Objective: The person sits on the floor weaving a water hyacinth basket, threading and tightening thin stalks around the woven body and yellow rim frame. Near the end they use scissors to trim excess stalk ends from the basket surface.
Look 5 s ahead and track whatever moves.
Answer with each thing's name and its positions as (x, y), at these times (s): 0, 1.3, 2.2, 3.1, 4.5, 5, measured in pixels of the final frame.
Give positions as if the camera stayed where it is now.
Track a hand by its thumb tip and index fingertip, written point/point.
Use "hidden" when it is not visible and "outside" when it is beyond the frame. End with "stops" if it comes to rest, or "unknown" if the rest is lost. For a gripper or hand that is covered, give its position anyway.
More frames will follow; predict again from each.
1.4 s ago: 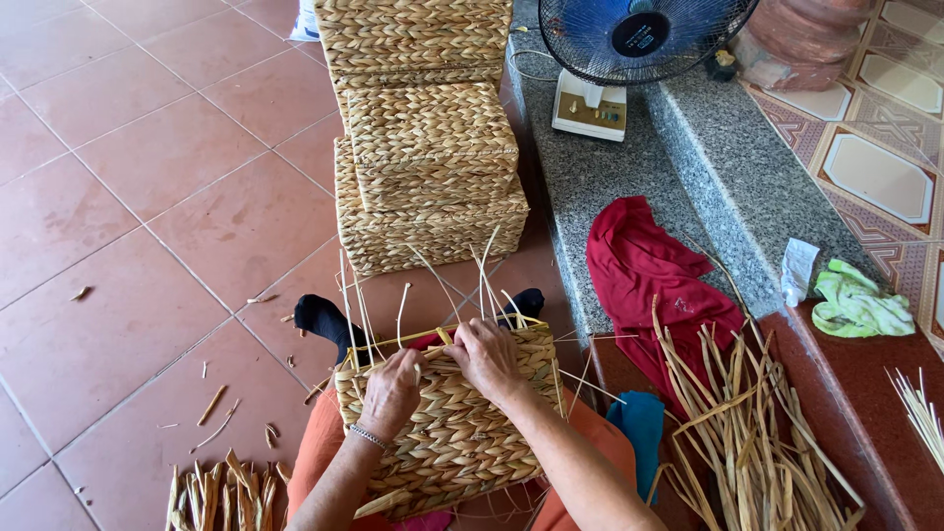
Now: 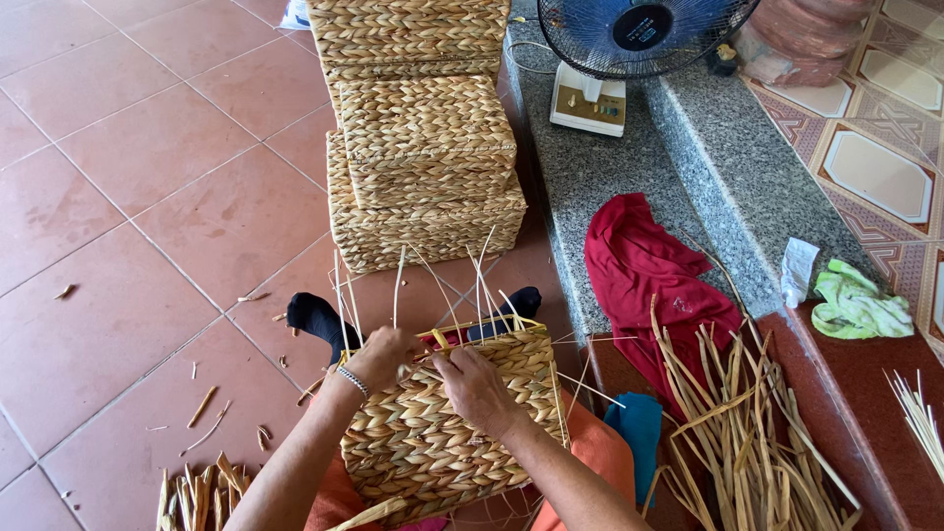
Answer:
left hand: (407, 359)/(425, 352) (439, 329)/(437, 323) (442, 351)/(443, 341) (435, 364)/(444, 357) (456, 364)/(461, 360) (459, 369)/(458, 366)
right hand: (445, 375)/(436, 354) (443, 371)/(449, 366) (440, 345)/(430, 340) (440, 364)/(436, 368) (493, 361)/(497, 370) (499, 381)/(497, 380)

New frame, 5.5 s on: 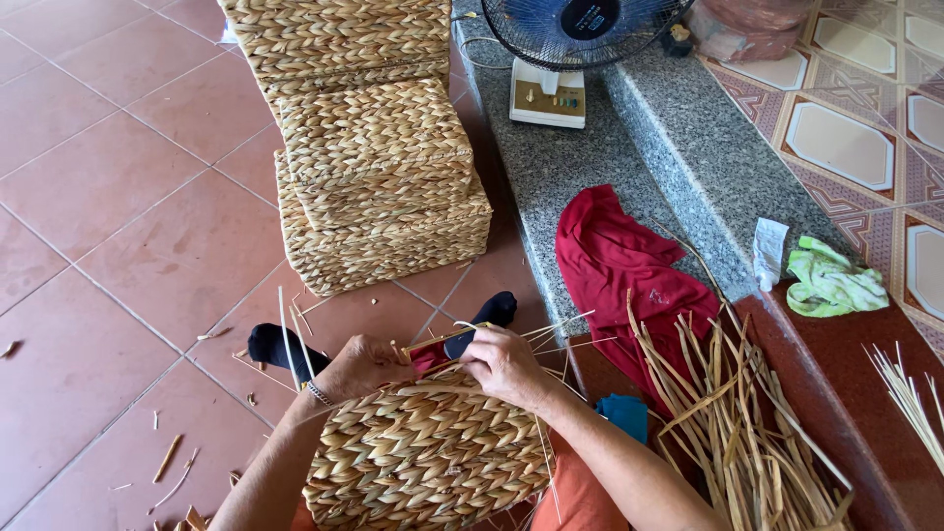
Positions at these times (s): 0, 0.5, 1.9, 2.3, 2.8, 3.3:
left hand: (412, 374)/(413, 372) (365, 395)/(370, 378) (414, 383)/(429, 358) (424, 363)/(428, 351) (418, 358)/(413, 351) (426, 386)/(433, 366)
right hand: (466, 363)/(469, 362) (422, 382)/(434, 362) (449, 367)/(452, 362) (470, 344)/(477, 344) (456, 367)/(474, 365) (453, 382)/(459, 356)

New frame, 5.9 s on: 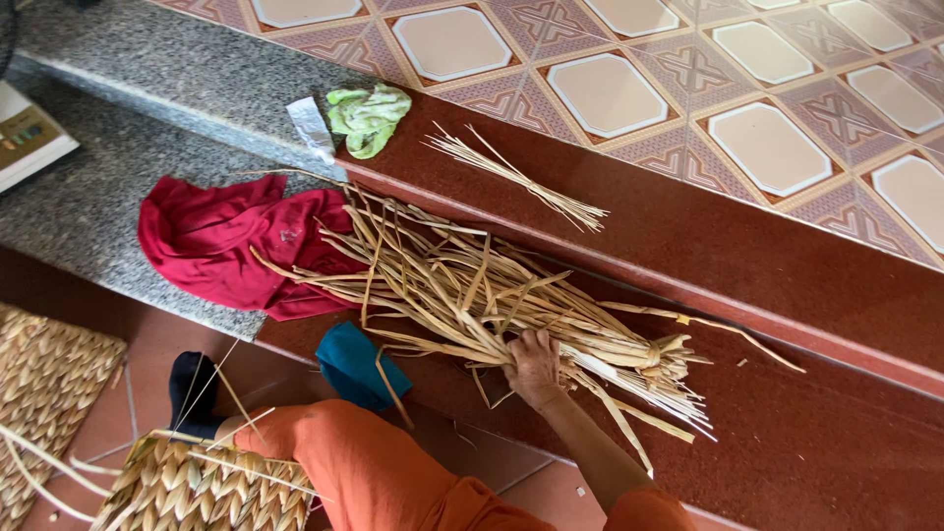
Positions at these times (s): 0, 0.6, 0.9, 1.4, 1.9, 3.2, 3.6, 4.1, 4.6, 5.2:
unfinished woven basket with yellow rim frame: (207, 494) (207, 494) (207, 494) (207, 494) outside outside outside outside outside outside
bunch of dried water hyacinth stalks: (465, 310) (408, 343) (432, 321) (418, 280) stops
single dried water hyacinth stalk: hidden (401, 362) (297, 390) (312, 390) (175, 458) (189, 460) (182, 453) (172, 464) (188, 452) (204, 430)
left hand: (141, 494)/(111, 488) (400, 366)/(403, 365) (297, 384)/(313, 371) (382, 391)/(386, 382) (158, 516)/(125, 517) (171, 476)/(111, 476) (192, 468)/(180, 460) (189, 464)/(182, 459) (193, 469)/(178, 472) (183, 458)/(131, 461)
right hand: (500, 360)/(507, 346) (450, 380)/(443, 366) (481, 356)/(477, 343) (311, 396)/(288, 381) (208, 413)/(210, 405) (205, 461)/(187, 445) (179, 449)/(176, 428) (177, 456)/(169, 456) (190, 438)/(204, 414) (229, 408)/(241, 397)

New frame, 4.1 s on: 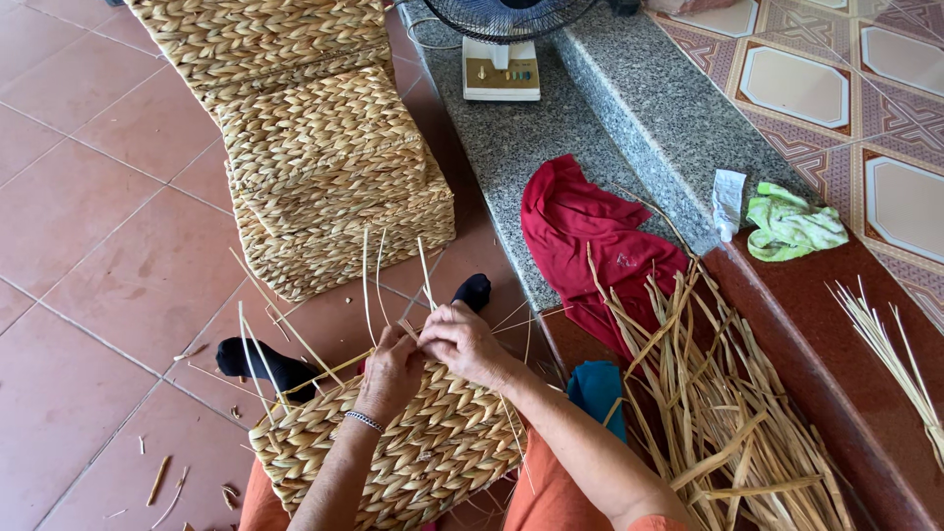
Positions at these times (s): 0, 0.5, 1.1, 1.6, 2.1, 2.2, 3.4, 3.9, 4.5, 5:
unfinished woven basket with yellow rim frame: (391, 445) (388, 441) (387, 432) stops
single dried water hyacinth stalk: (417, 342) (427, 343) (443, 337) (452, 340) (459, 325) (458, 333) (447, 332) (439, 334) stops
left hand: (421, 350)/(421, 343) (419, 356)/(414, 350) (417, 340)/(399, 314) (416, 336)/(421, 331) (425, 349)/(429, 337) (429, 346)/(428, 339) (427, 335)/(435, 316) (430, 329)/(429, 327) (440, 340)/(433, 334) (444, 333)/(435, 332)
right hand: (427, 342)/(425, 337) (435, 335)/(455, 328) (467, 339)/(478, 339) (483, 353)/(492, 348) (458, 294)/(463, 293) (465, 299)/(473, 302) (456, 334)/(462, 324) (446, 336)/(449, 330) (450, 325)/(448, 322) (455, 326)/(455, 321)

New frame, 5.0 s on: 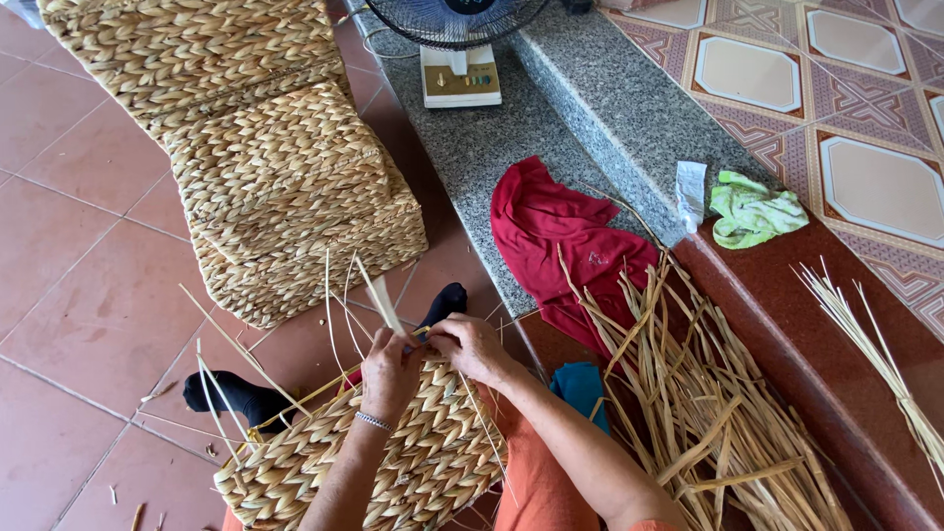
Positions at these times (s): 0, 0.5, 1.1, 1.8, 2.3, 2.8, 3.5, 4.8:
single dried water hyacinth stalk: (416, 342) (413, 355) (456, 360) (438, 388) (441, 390) (457, 374) (453, 372) (464, 343)
left hand: (422, 346)/(413, 346) (416, 363)/(411, 362) (416, 348)/(421, 344) (427, 356)/(434, 341) (437, 361)/(440, 347) (433, 359)/(429, 352) (438, 357)/(424, 358) (427, 365)/(420, 363)
right hand: (433, 338)/(433, 334) (425, 349)/(428, 345) (481, 361)/(486, 356) (454, 378)/(446, 363) (456, 382)/(444, 367) (457, 337)/(452, 332) (443, 348)/(427, 354) (502, 280)/(496, 283)

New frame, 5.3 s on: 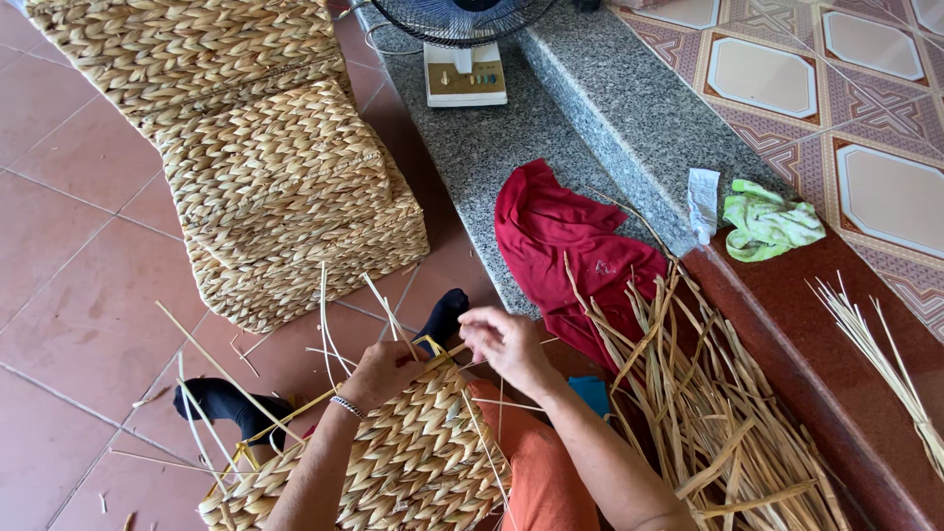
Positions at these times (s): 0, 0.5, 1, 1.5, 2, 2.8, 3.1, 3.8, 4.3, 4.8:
single dried water hyacinth stalk: (456, 351) (454, 352) (444, 360) (443, 360) (441, 361) (435, 372) (433, 368) (441, 360) (432, 364) (417, 368)
left hand: (422, 365)/(424, 360) (432, 370)/(427, 365) (436, 364)/(430, 364) (433, 365)/(429, 363) (432, 360)/(431, 367) (417, 358)/(434, 360) (429, 363)/(437, 365) (421, 359)/(411, 348) (388, 367)/(384, 352) (363, 361)/(364, 350)
right hand: (466, 330)/(462, 321) (465, 335)/(465, 326) (459, 361)/(457, 351) (457, 357)/(455, 347) (453, 355)/(452, 347) (456, 372)/(441, 360) (452, 364)/(444, 358) (465, 375)/(462, 350) (452, 365)/(450, 348) (447, 357)/(448, 349)

